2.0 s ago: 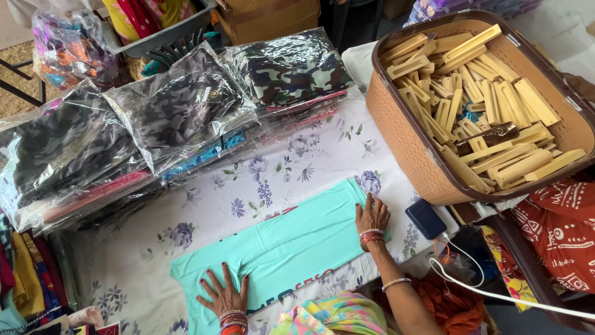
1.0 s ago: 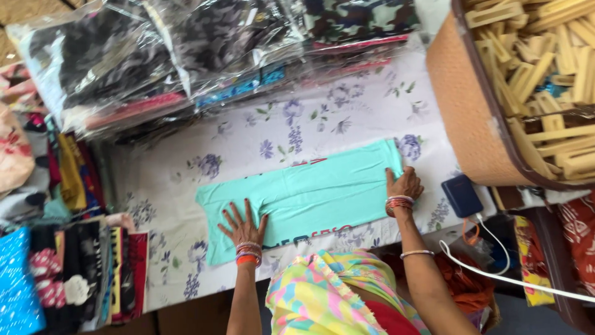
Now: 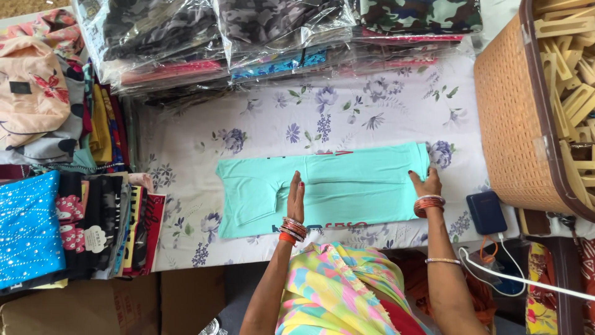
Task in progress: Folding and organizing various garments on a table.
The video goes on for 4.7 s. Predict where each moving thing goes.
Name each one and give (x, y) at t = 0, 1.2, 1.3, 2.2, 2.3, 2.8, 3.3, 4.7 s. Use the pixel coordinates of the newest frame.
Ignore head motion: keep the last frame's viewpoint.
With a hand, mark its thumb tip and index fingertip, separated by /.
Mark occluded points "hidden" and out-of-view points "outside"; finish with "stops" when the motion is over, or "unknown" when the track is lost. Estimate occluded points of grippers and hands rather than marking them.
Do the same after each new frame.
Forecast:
mint green printed T-shirt: (325, 190) (271, 189) (272, 188) (267, 191) (269, 191) (283, 187) (314, 179) (314, 179)
left hand: (301, 185)/(296, 171) (225, 271)/(234, 254) (225, 275)/(234, 257) (319, 223)/(315, 211) (319, 222)/(319, 212) (337, 211)/(341, 205) (323, 209)/(325, 197) (312, 187)/(309, 168)
right hand: (411, 173)/(428, 168) (241, 186)/(245, 169) (239, 187)/(245, 168) (314, 154)/(312, 147) (313, 156)/(309, 148) (326, 145)/(323, 142) (362, 148)/(361, 143) (316, 195)/(316, 173)

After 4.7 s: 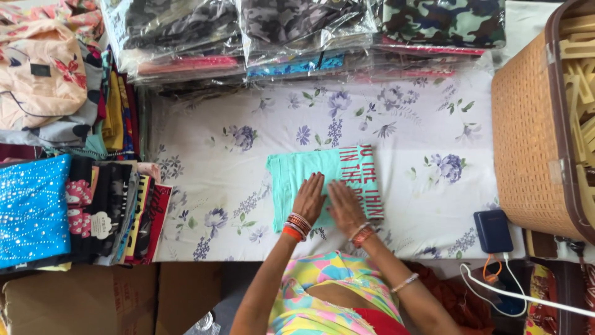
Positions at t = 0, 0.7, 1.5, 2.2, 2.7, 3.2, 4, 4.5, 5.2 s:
mint green printed T-shirt: (325, 188) (325, 188) (325, 188) (329, 182) (345, 130) (345, 191) stops
left hand: (323, 197)/(322, 177) (306, 181)/(288, 170) (289, 159)/(280, 143) (288, 157)/(287, 150) (294, 151)/(300, 151) (299, 223)/(306, 221) (324, 215)/(326, 194) (337, 206)/(335, 184) (316, 167)/(302, 147)
right hand: (327, 205)/(329, 183) (347, 188)/(361, 168) (356, 151)/(368, 128) (364, 157)/(367, 141) (404, 146)/(401, 135) (407, 225)/(393, 214) (345, 216)/(353, 191) (362, 194)/(379, 175) (374, 165)/(391, 143)

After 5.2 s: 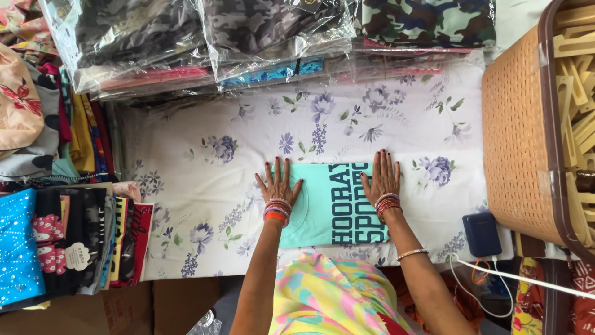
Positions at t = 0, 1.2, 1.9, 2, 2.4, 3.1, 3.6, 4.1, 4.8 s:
left hand: (302, 180)/(287, 159) (323, 235)/(325, 212) (313, 244)/(319, 229) (324, 239)/(332, 222) (331, 250)/(342, 236) (306, 186)/(299, 165) (304, 181)/(292, 162) (305, 217)/(292, 197) (297, 208)/(273, 201)
right hand: (363, 174)/(379, 151) (340, 219)/(355, 196) (371, 231)/(380, 211) (361, 218)/(369, 195) (364, 168)/(373, 147) (327, 188)/(324, 168) (373, 173)/(389, 153) (342, 226)/(343, 203) (401, 221)/(416, 203)

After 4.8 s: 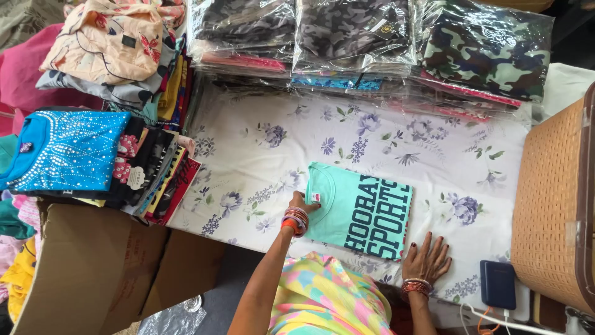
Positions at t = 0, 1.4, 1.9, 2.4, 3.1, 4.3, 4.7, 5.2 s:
mint green printed T-shirt: (358, 210) (301, 180) (118, 129) (24, 108) (76, 155) (67, 149) stops
pink striped top: (17, 231) (17, 231) (17, 231) (17, 231) (17, 231) outside (100, 223) (321, 202)
left hand: (319, 206)/(299, 195) (298, 173)/(290, 136) (113, 96)/(110, 69) (26, 70)/(31, 45) (27, 146)/(27, 126) outside (202, 216)/(197, 197) (302, 226)/(302, 200)
right hand: (414, 245)/(432, 231) (403, 239)/(423, 231) (328, 214)/(339, 196) (333, 216)/(344, 199) (332, 215)/(342, 199) (322, 217)/(332, 201) (314, 223)/(328, 203) (369, 226)/(366, 221)

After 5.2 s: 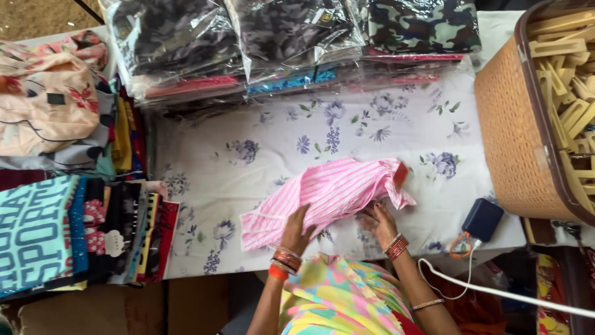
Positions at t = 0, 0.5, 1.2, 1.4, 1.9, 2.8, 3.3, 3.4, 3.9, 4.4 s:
pink striped top: (325, 198) (333, 197) (338, 200) (316, 193) (312, 188) (317, 182) (354, 183) (355, 176) (416, 84) (348, 169)
left hand: (317, 228)/(309, 203) (292, 234)/(279, 210) (354, 247)/(360, 227) (350, 240)/(355, 224) (253, 217)/(257, 190) (254, 177)/(254, 172) (261, 159)/(261, 155) (263, 150)/(261, 147) (251, 95)/(257, 80) (259, 214)/(274, 207)
right hand: (376, 206)/(371, 202) (378, 201)/(382, 194) (335, 174)/(340, 146) (342, 153)/(341, 139) (333, 251)/(328, 213) (347, 205)/(343, 187) (447, 156)/(449, 144) (446, 138)/(449, 132) (533, 50)/(536, 41) (430, 234)/(434, 222)

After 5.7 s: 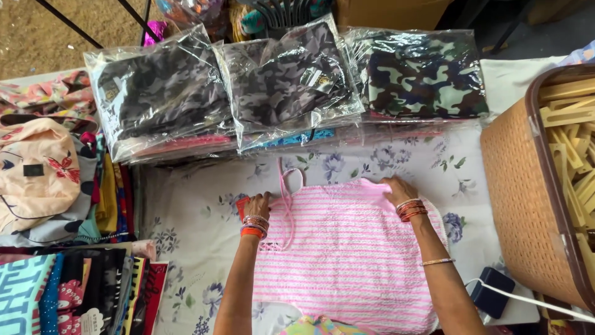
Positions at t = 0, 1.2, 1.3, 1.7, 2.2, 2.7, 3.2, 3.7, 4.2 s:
pink striped top: (346, 251) (351, 212) (351, 212) (351, 212) (351, 212) (360, 215) (361, 223) (354, 227) (353, 233)
left hand: (268, 206)/(268, 195) (293, 233)/(285, 214) (293, 232)/(285, 214) (297, 268)/(290, 244) (266, 271)/(277, 257) (264, 272)/(271, 262) (276, 271)/(263, 263) (261, 282)/(253, 273) (272, 275)/(262, 257)
right hand: (382, 195)/(379, 178) (390, 170)/(398, 155) (387, 171)/(396, 155) (362, 257)/(365, 231) (384, 291)/(388, 265) (405, 276)/(398, 269) (404, 292)/(399, 278) (438, 296)/(419, 283) (400, 310)/(398, 288)

